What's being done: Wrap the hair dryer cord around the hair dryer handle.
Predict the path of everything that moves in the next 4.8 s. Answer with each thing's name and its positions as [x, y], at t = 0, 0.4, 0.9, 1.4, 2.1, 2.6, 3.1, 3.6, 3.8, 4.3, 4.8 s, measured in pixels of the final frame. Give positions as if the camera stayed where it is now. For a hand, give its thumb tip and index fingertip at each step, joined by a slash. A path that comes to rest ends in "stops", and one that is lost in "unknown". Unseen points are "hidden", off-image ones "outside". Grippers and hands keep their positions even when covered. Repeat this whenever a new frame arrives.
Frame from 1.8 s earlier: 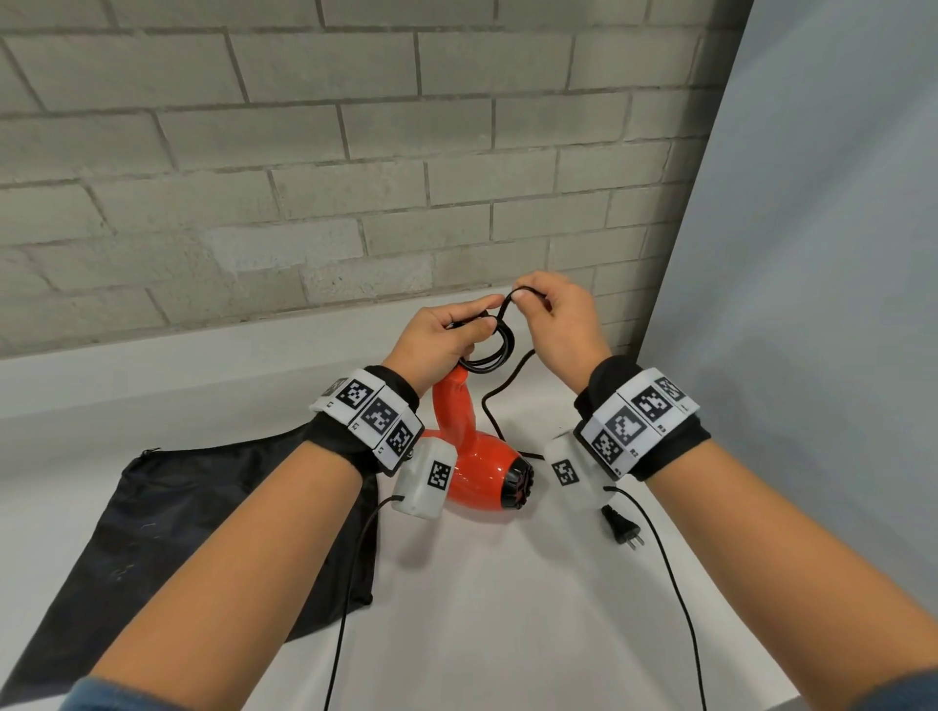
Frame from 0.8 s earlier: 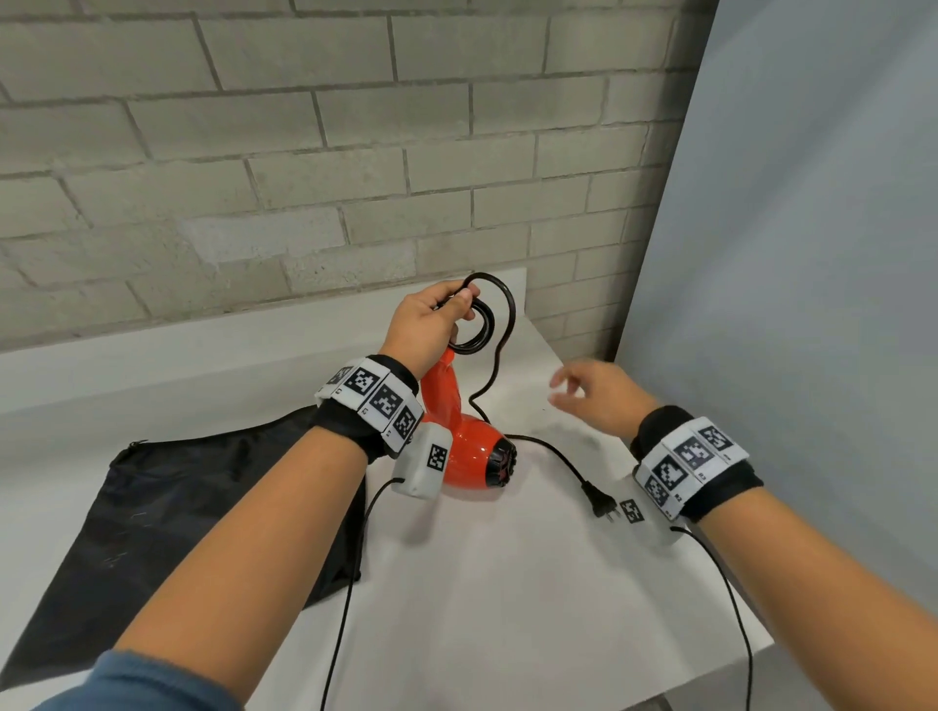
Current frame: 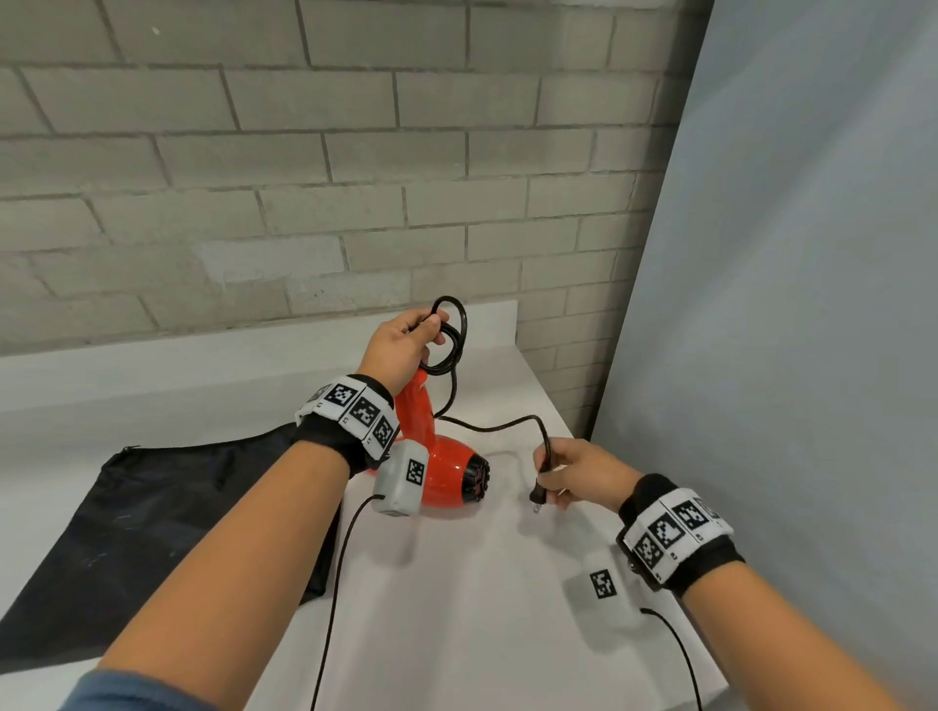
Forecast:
left hand: [433, 316]/[449, 315] [435, 315]/[450, 314] [443, 308]/[456, 309] [455, 322]/[472, 316] [439, 312]/[454, 309] [449, 315]/[465, 311] [441, 312]/[456, 309] [446, 311]/[460, 305] [439, 313]/[460, 307] [456, 320]/[466, 324] [460, 337]/[474, 322]
right hand: [543, 481]/[541, 474] [476, 369]/[499, 356] [451, 355]/[459, 343] [462, 344]/[463, 310] [488, 362]/[481, 366] [493, 341]/[475, 328] [537, 378]/[529, 383] [459, 365]/[448, 340] [489, 384]/[482, 391] [472, 362]/[464, 373] [481, 296]/[476, 302]

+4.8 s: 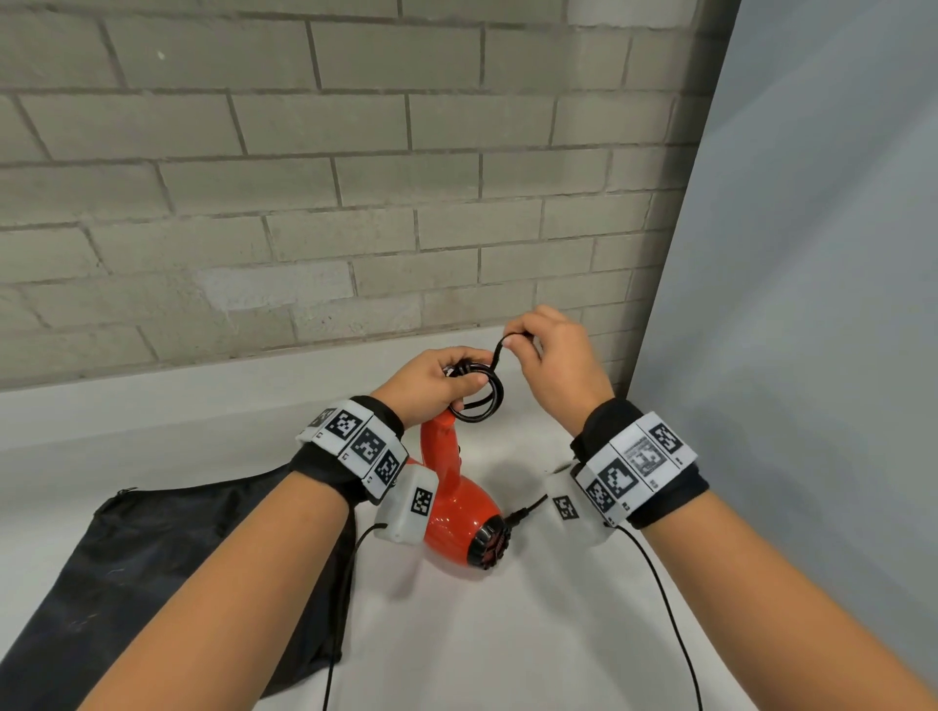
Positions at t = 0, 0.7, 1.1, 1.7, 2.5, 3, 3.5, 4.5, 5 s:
orange hair dryer: [450, 507] [465, 507] [463, 505] [460, 502] [460, 502] [465, 502] [472, 508] [465, 506] [475, 512]
black power cord with plug: [481, 391] [492, 384] [484, 378] [477, 375] [478, 376] [487, 374] [502, 382] [498, 380] [508, 387]
left hand: [486, 372]/[500, 355] [493, 360]/[498, 358] [483, 353]/[488, 351] [472, 347]/[474, 343] [478, 352]/[487, 343] [483, 343]/[486, 348] [507, 361]/[515, 364] [488, 345]/[502, 351] [506, 365]/[516, 354]
right hand: [510, 328]/[503, 334] [551, 460]/[570, 434] [595, 477]/[590, 482] [574, 469]/[593, 458] [538, 481]/[538, 476] [508, 394]/[505, 391] [506, 374]/[529, 344] [602, 436]/[592, 424] [502, 410]/[486, 400]

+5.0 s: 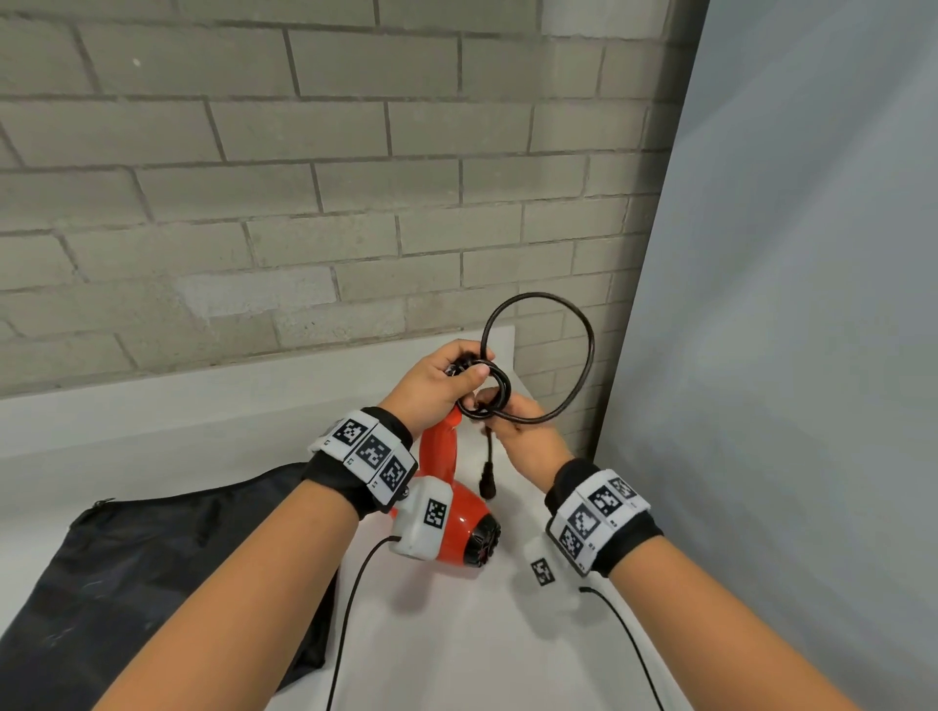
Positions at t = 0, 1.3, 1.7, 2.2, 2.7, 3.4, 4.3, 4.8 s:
black power cord with plug: [488, 388] [459, 386] [467, 397] [471, 400] [470, 388] [469, 388] [479, 382] [476, 376]
left hand: [486, 366]/[494, 355] [443, 348]/[463, 351] [464, 350]/[475, 367] [479, 382]/[499, 362] [470, 361]/[477, 356] [467, 359]/[476, 356] [475, 355]/[489, 353] [469, 355]/[480, 344]
right hand: [483, 411]/[467, 401] [479, 456]/[462, 429] [475, 402]/[465, 409] [497, 333]/[487, 338] [556, 441]/[572, 427] [529, 484]/[532, 471] [479, 384]/[491, 372] [500, 412]/[502, 427]

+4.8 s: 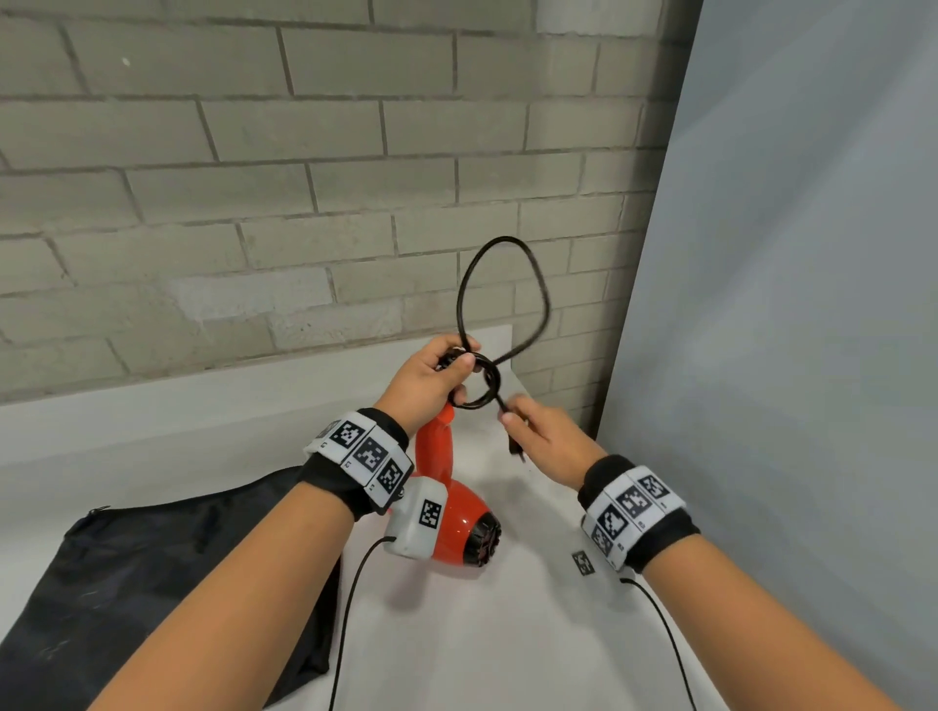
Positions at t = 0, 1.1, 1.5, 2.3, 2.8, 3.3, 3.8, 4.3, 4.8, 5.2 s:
black power cord with plug: [478, 377] [473, 384] [466, 394] [466, 397] [472, 397] [468, 385] [463, 383] [466, 390] [468, 390] [484, 391]
left hand: [471, 355]/[482, 344] [459, 358]/[477, 328] [458, 359]/[474, 364] [471, 381]/[481, 376] [483, 382]/[497, 370] [470, 364]/[479, 357] [463, 356]/[471, 355] [460, 360]/[475, 360] [465, 359]/[482, 363] [481, 365]/[501, 372]
right hand: [502, 412]/[505, 427] [511, 470]/[502, 444] [485, 439]/[473, 451] [499, 397]/[490, 403] [506, 347]/[494, 345] [543, 527]/[545, 523] [551, 458]/[553, 459] [486, 407]/[505, 406] [475, 410]/[475, 410] [486, 391]/[477, 389]

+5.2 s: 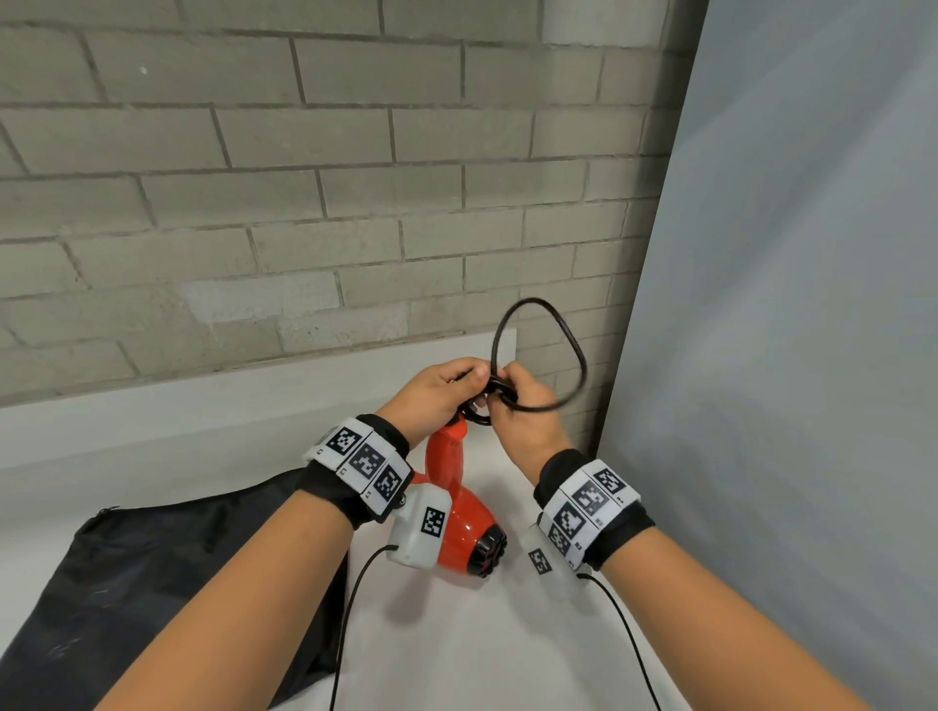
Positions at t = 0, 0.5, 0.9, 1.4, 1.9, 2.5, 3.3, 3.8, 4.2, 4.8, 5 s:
black power cord with plug: [491, 393] [494, 388] [479, 390] [489, 398] [490, 396] [491, 394] [477, 380] [482, 383] [480, 391] [496, 384] [506, 385]
left hand: [489, 367]/[509, 374] [491, 368]/[511, 348] [473, 356]/[494, 341] [488, 361]/[508, 356] [504, 379]/[511, 362] [505, 391]/[520, 363] [476, 357]/[489, 354] [479, 366]/[496, 366] [477, 353]/[496, 358] [489, 348]/[518, 360] [491, 350]/[516, 369]
right hand: [493, 393]/[484, 392] [498, 403]/[490, 405] [538, 448]/[523, 445] [488, 439]/[477, 419] [507, 408]/[495, 409] [530, 331]/[519, 339] [577, 483]/[563, 490] [497, 408]/[497, 401] [507, 380]/[506, 372] [501, 381]/[500, 379] [506, 388]/[514, 368]

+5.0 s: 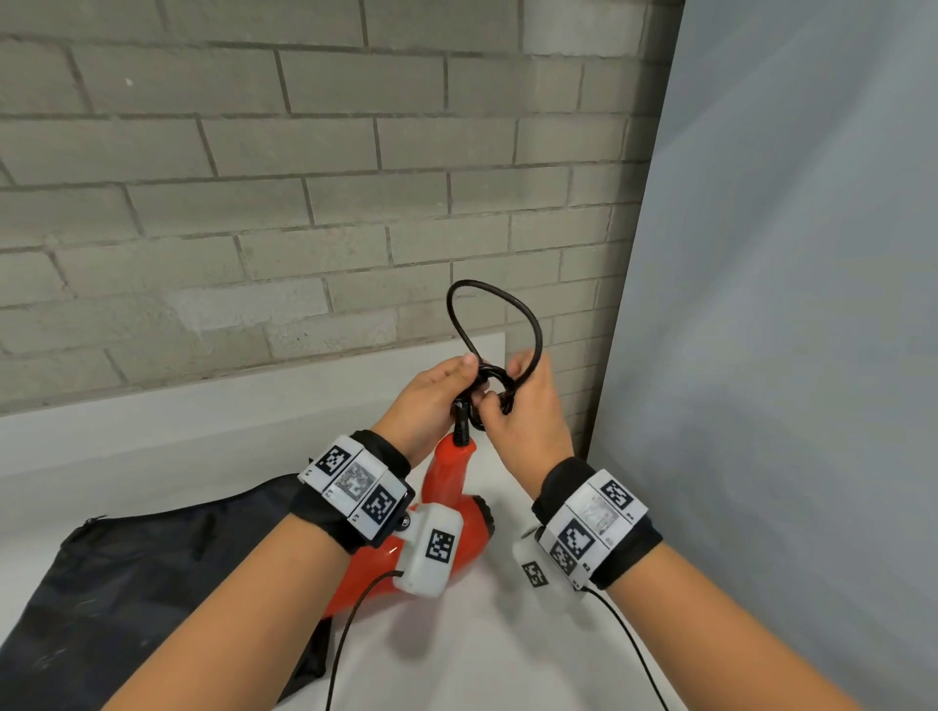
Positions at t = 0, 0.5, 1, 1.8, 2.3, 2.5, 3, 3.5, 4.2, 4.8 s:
orange hair dryer: [447, 528] [431, 550] [432, 551] [434, 547] [427, 553] [428, 554] [428, 562] [428, 556] [437, 554] [438, 552]
black power cord with plug: [490, 387] [456, 391] [476, 401] [477, 396] [460, 388] [464, 387] [491, 392] [471, 399] [490, 405] [479, 406]
left hand: [473, 352]/[498, 371] [431, 344]/[452, 328] [468, 353]/[481, 361] [486, 368]/[498, 367] [451, 351]/[468, 348] [451, 351]/[472, 348] [484, 367]/[509, 365] [456, 358]/[469, 363] [501, 374]/[505, 371] [480, 370]/[496, 373]
right hand: [490, 389]/[497, 370] [535, 432]/[541, 454] [489, 426]/[480, 433] [544, 378]/[543, 397] [556, 386]/[550, 384] [505, 382]/[508, 375] [493, 394]/[485, 361] [546, 458]/[518, 441] [551, 328]/[540, 342] [551, 372]/[544, 382]

